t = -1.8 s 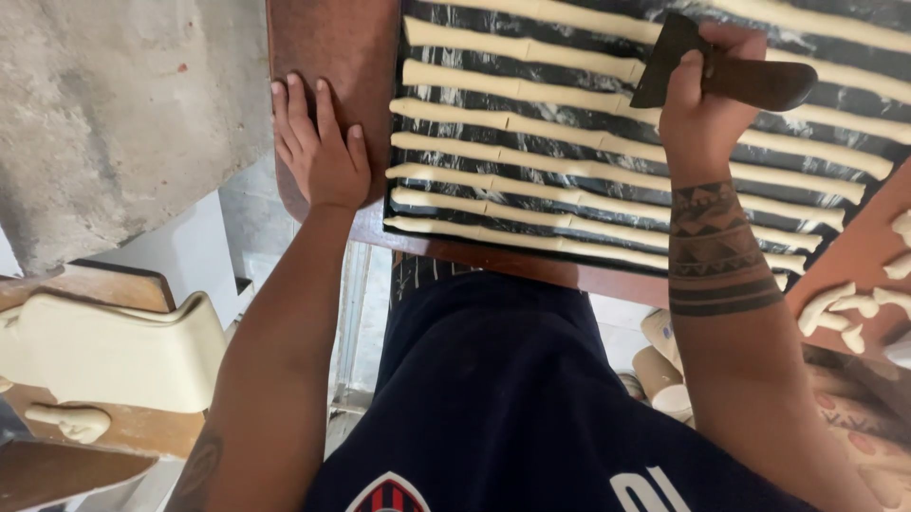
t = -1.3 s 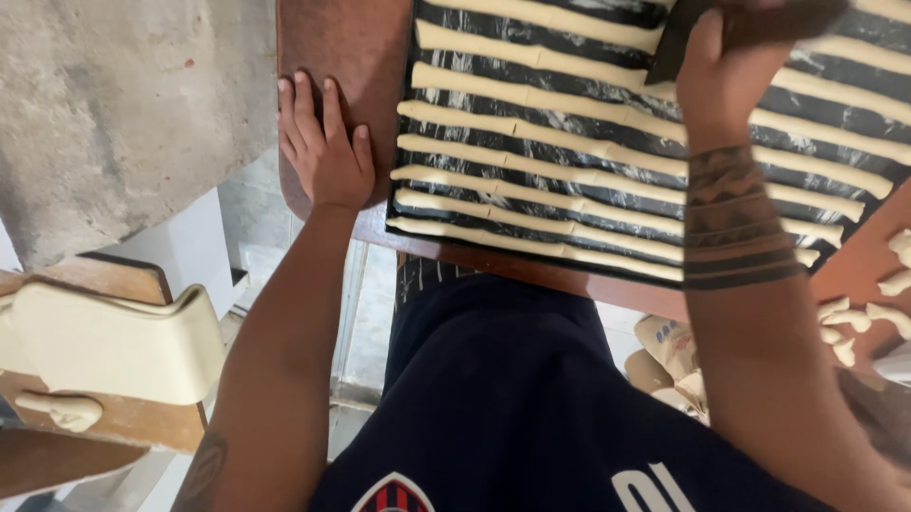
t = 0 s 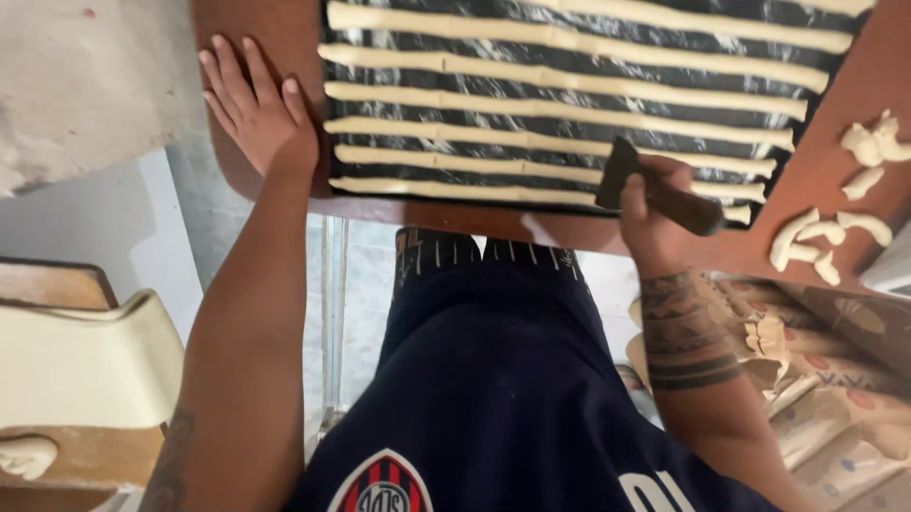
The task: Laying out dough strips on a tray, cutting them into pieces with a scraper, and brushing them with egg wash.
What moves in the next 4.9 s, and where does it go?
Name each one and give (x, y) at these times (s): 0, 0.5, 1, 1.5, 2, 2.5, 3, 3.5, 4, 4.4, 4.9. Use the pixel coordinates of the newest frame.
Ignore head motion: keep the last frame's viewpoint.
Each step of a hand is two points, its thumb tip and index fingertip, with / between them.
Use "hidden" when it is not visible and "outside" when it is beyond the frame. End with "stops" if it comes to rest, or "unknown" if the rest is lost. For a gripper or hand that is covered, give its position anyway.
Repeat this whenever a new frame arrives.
wooden-handled metal dough scraper: (652, 191) (644, 195) (643, 192) (676, 161) (666, 120) (702, 53) outside outside outside (831, 18) (724, 213)
left hand: (287, 79)/(247, 40) (288, 87)/(245, 51) (287, 84)/(245, 49) (290, 85)/(248, 48) (290, 84)/(249, 47) (292, 82)/(252, 46) (294, 76)/(253, 40) (297, 77)/(256, 42) (295, 75)/(254, 39) (284, 81)/(247, 46) (371, 110)/(307, 79)
right hand: (640, 176)/(649, 161) (634, 183)/(639, 168) (632, 182)/(639, 168) (664, 148)/(670, 137) (657, 107)/(661, 97) (690, 41)/(695, 28) outside outside outside outside/(826, 18) (711, 201)/(718, 188)

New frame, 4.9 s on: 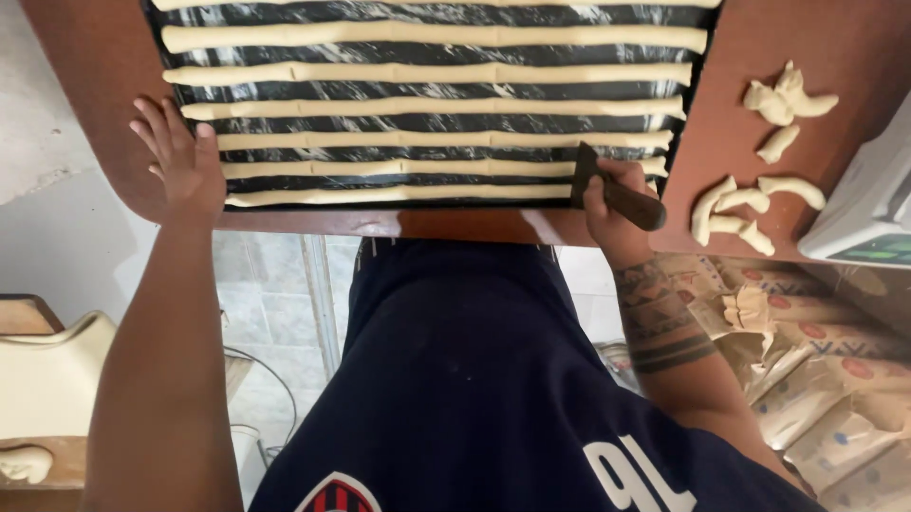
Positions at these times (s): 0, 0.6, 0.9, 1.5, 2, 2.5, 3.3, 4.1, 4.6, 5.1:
wooden-handled metal dough scraper: (612, 189) (605, 180) (635, 149) (625, 102) (649, 34) outside outside hidden hidden hidden
left hand: (207, 123)/(166, 98) (214, 121)/(167, 100) (215, 119)/(167, 100) (215, 120)/(165, 100) (218, 119)/(165, 100) (221, 118)/(167, 101) (223, 119)/(167, 104) (223, 112)/(167, 93) (213, 115)/(160, 99) (194, 124)/(156, 108)
right hand: (597, 178)/(604, 164) (597, 169)/(603, 158) (624, 139)/(632, 125) (612, 92)/(618, 78) (638, 20)/(641, 5) outside outside unknown

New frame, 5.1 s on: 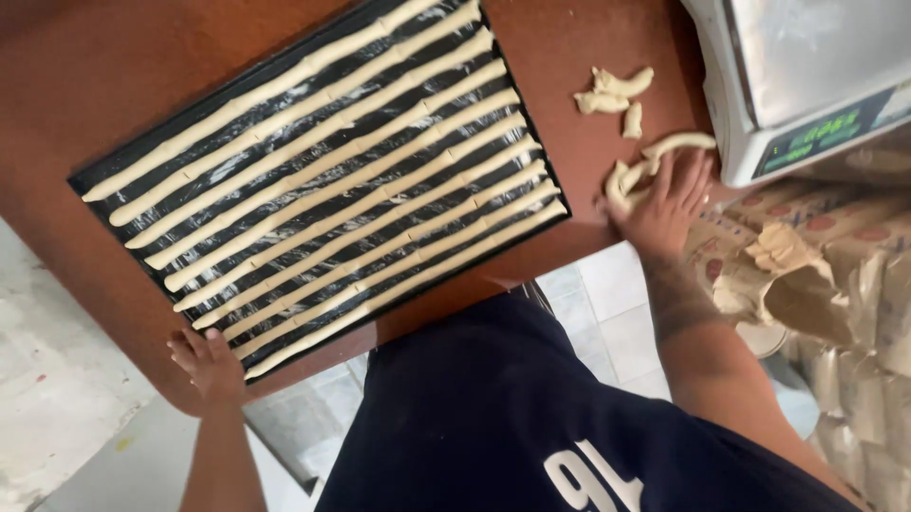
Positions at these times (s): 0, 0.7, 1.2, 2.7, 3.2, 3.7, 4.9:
bunch of dough scraps: (638, 154) (626, 90) (347, 338) outside stops
left hand: (207, 328)/(184, 329) (247, 449)/(228, 441) (354, 373)/(314, 351) outside outside outside outside
right hand: (594, 204)/(669, 149) (589, 69)/(636, 67) (313, 345)/(318, 324) outside outside outside outside

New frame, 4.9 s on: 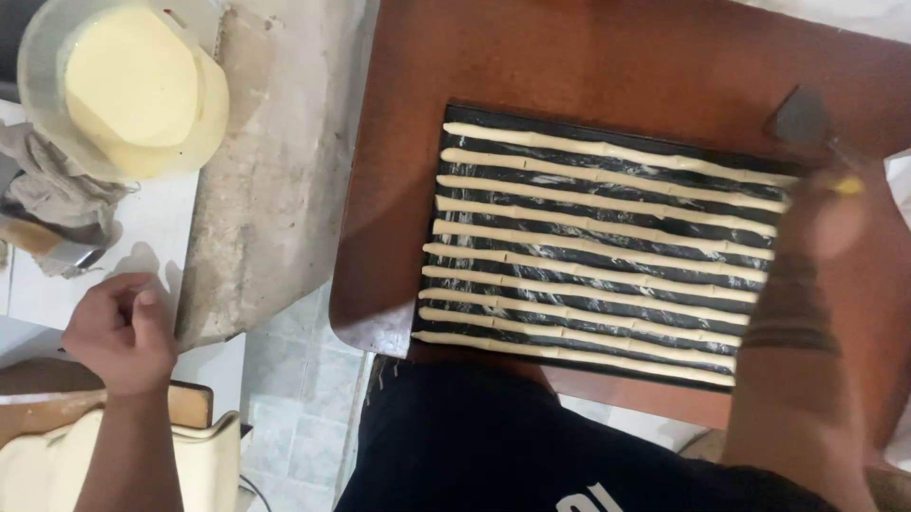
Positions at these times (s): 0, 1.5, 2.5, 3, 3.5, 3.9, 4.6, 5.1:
yellow-handled pastry brush: (843, 182) (543, 203) (330, 28) (126, 18) (129, 19) (391, 162) (560, 244) (803, 307)
left hand: (145, 290)/(159, 299) (136, 286)/(138, 274) (122, 301)/(133, 289) (105, 307)/(109, 297) (97, 308)/(114, 299) (118, 302)/(132, 290) (124, 302)/(136, 287) (127, 305)/(129, 309)
right hand: (807, 167)/(810, 162) (550, 208)/(557, 195) (341, 13)/(341, 33) outside/(124, 8) outside/(151, 3) (438, 152)/(415, 157) (567, 255)/(566, 264) (795, 297)/(787, 308)

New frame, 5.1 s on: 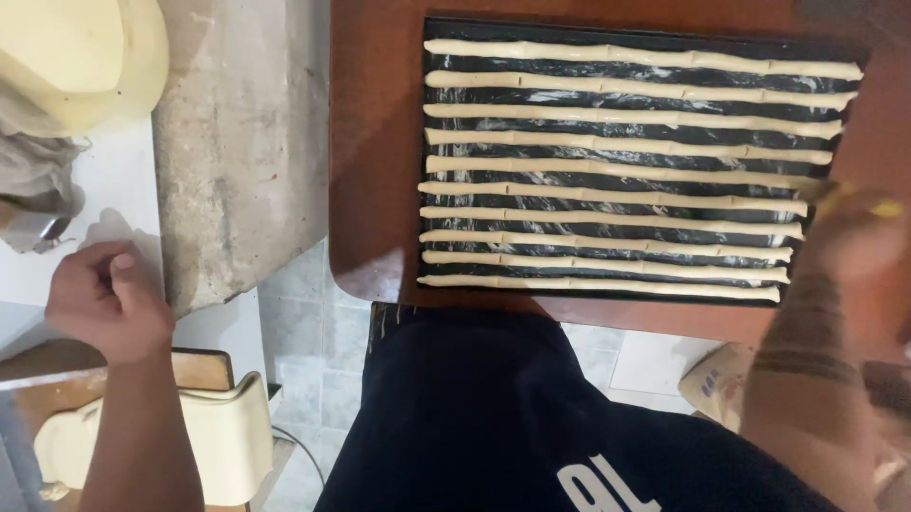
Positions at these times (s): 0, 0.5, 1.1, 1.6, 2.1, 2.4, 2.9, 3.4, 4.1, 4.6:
yellow-handled pastry brush: (847, 199) (775, 191) outside outside (336, 63) (460, 119) (823, 240) (710, 231) (720, 232) (375, 196)
left hand: (120, 257)/(125, 263) (114, 249)/(126, 275) (82, 260)/(104, 253) (79, 262)/(87, 255) (79, 261)/(94, 251) (92, 253)/(106, 245) (104, 250)/(117, 243) (102, 254)/(120, 264) (102, 255)/(98, 280) (86, 251)/(95, 246)
right hand: (838, 189)/(828, 203) (803, 185)/(783, 197) outside outside outside (494, 99)/(479, 107) (818, 236)/(808, 229) (741, 230)/(731, 231) (748, 230)/(734, 236) (373, 196)/(380, 194)

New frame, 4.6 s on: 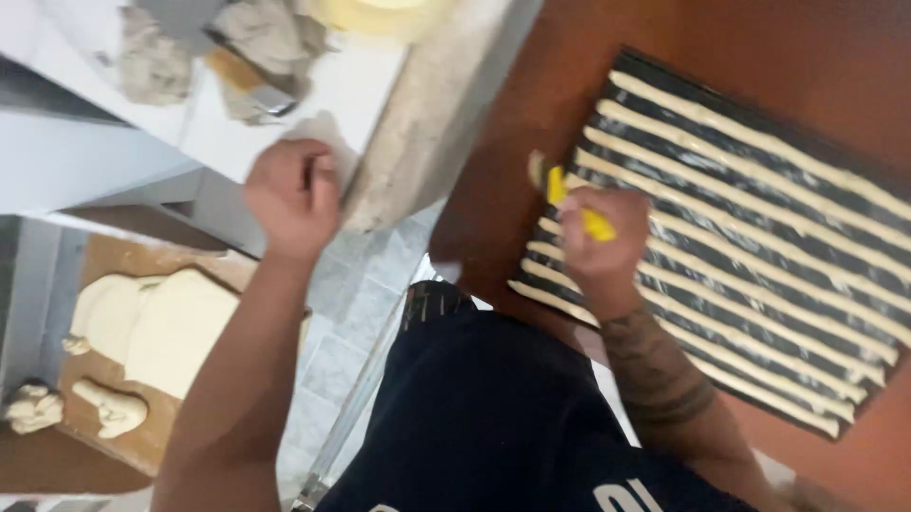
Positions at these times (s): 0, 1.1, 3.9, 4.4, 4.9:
yellow-handled pastry brush: (569, 202) hidden (866, 447) (876, 448) outside
right hand: (570, 201)/(573, 201) outside/(588, 14) (859, 440)/(871, 451) (879, 427)/(881, 445) outside

